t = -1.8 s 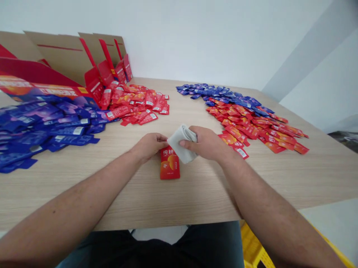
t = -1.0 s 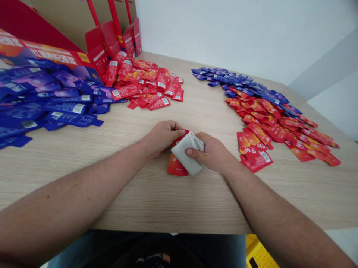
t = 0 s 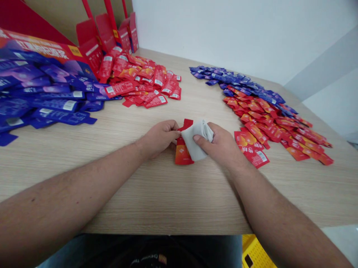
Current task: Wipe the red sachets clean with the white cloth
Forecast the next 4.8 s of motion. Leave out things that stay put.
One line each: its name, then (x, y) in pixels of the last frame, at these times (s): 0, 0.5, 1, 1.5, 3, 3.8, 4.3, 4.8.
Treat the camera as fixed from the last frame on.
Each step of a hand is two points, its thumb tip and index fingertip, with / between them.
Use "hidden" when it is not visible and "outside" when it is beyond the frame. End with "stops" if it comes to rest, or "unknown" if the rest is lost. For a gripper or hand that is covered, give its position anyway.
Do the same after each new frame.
white folded cloth: (197, 139) (193, 143) (191, 144) (189, 148) (196, 140) (184, 164) (199, 137) (197, 139)
red sachet: (182, 148) (184, 152) (183, 153) (185, 130) (185, 156) (186, 137) (189, 161) (186, 160)
left hand: (183, 136)/(179, 134) (182, 138)/(178, 134) (182, 138)/(178, 135) (182, 138)/(177, 133) (185, 143)/(181, 140) (182, 140)/(175, 136) (184, 151)/(182, 148) (185, 148)/(181, 146)
right hand: (193, 139)/(198, 140) (188, 145)/(195, 144) (186, 148)/(193, 145) (186, 150)/(193, 147) (192, 141)/(195, 137) (183, 164)/(189, 157) (195, 135)/(203, 136) (194, 136)/(201, 136)

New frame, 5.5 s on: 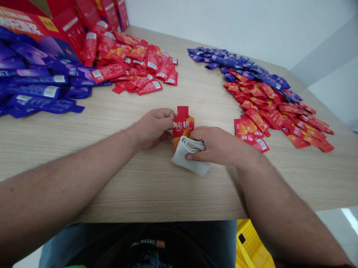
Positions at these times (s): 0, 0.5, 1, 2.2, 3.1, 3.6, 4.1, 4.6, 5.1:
white folded cloth: (190, 156) (184, 148) (195, 122) (192, 136) (195, 125) (197, 126) (195, 129) (191, 138) (190, 134)
red sachet: (183, 129) (181, 122) (183, 148) (174, 135) (181, 143) stops
left hand: (179, 128)/(169, 123) (178, 129)/(170, 124) (184, 137)/(179, 131) (186, 126)/(175, 116) (183, 127)/(179, 132) (184, 126)/(178, 128) (186, 128)/(180, 128) (184, 126)/(179, 127) (182, 124)/(176, 125)
right hand: (185, 155)/(190, 147) (183, 149)/(187, 141) (192, 120)/(198, 120) (195, 128)/(184, 127) (192, 122)/(196, 124) (193, 125)/(195, 124) (190, 128)/(192, 125) (188, 135)/(189, 131) (186, 136)/(191, 134)

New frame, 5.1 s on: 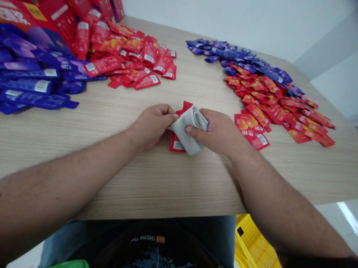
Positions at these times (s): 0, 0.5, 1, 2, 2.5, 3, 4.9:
white folded cloth: (189, 130) (185, 132) (197, 119) (193, 126) (178, 142) (198, 117) (181, 128)
red sachet: (177, 138) (181, 114) (181, 132) (178, 138) (183, 115) (182, 142) hidden
left hand: (180, 119)/(174, 120) (178, 118)/(172, 120) (179, 122)/(173, 122) (181, 124)/(172, 123) (177, 121)/(169, 121) (183, 127)/(174, 125) (166, 52)/(163, 50)
right hand: (185, 132)/(190, 130) (179, 137)/(187, 133) (192, 121)/(198, 120) (187, 127)/(189, 121) (175, 143)/(183, 137) (194, 116)/(199, 117) (182, 125)/(188, 127)

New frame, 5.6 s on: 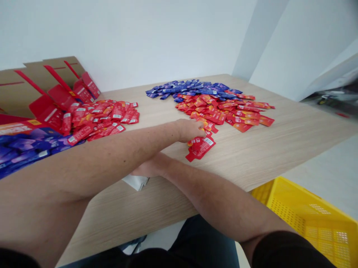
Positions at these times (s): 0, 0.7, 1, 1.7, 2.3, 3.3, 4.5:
white folded cloth: (136, 181) (131, 174) (134, 172) (145, 152) (149, 145) (147, 147) (142, 158)
red sachet: (195, 140) (159, 137) (130, 143) (138, 164) (139, 165) (141, 166) (133, 147)
left hand: (192, 137)/(204, 137) (155, 133)/(154, 134) (125, 139)/(121, 143) (136, 156)/(132, 158) (135, 159)/(131, 162) (137, 158)/(133, 160) (132, 153)/(124, 155)
right hand: (124, 174)/(119, 158) (125, 175)/(133, 165) (128, 173)/(137, 166) (141, 150)/(146, 148) (142, 147)/(148, 145) (141, 147)/(147, 146) (136, 162)/(145, 158)

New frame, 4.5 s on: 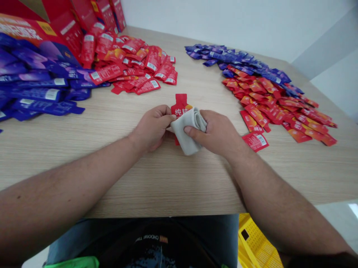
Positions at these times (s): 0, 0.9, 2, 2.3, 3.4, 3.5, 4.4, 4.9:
white folded cloth: (189, 131) (183, 136) (191, 132) (185, 141) (192, 139) (196, 127) (204, 115) (190, 124)
red sachet: (181, 114) (180, 111) (181, 129) (184, 115) (183, 125) (183, 124) (181, 118) (178, 125)
left hand: (178, 120)/(169, 120) (176, 118)/(169, 119) (185, 130)/(181, 128) (180, 128)/(172, 126) (179, 127)/(173, 123) unknown
right hand: (182, 134)/(189, 132) (181, 135)/(190, 132) (189, 128)/(191, 124) (182, 139)/(186, 134) (188, 141)/(194, 135) (192, 125)/(199, 124) (206, 100)/(193, 106) (187, 119)/(187, 118)

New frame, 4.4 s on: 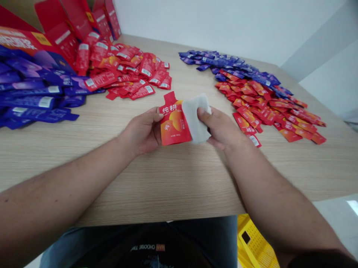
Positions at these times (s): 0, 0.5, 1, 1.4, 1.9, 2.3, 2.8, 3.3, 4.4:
white folded cloth: (196, 118) (183, 127) (184, 129) (182, 136) (178, 149) (186, 142) (187, 138) (181, 144) hidden
red sachet: (174, 121) (172, 129) (176, 133) (177, 115) (175, 119) (175, 116) (174, 127) (172, 122) (176, 126)
left hand: (168, 118)/(167, 114) (177, 122)/(172, 121) (178, 127)/(172, 126) (174, 126)/(168, 124) (169, 123)/(166, 121) (171, 126)/(170, 122) (173, 130)/(171, 125) (169, 125)/(164, 121) (169, 124)/(165, 120)
right hand: (197, 104)/(186, 110) (179, 123)/(181, 121) (181, 123)/(188, 123) (180, 135)/(187, 132) (176, 144)/(183, 139) (181, 138)/(187, 134) (188, 119)/(192, 125) (175, 145)/(182, 127) unknown

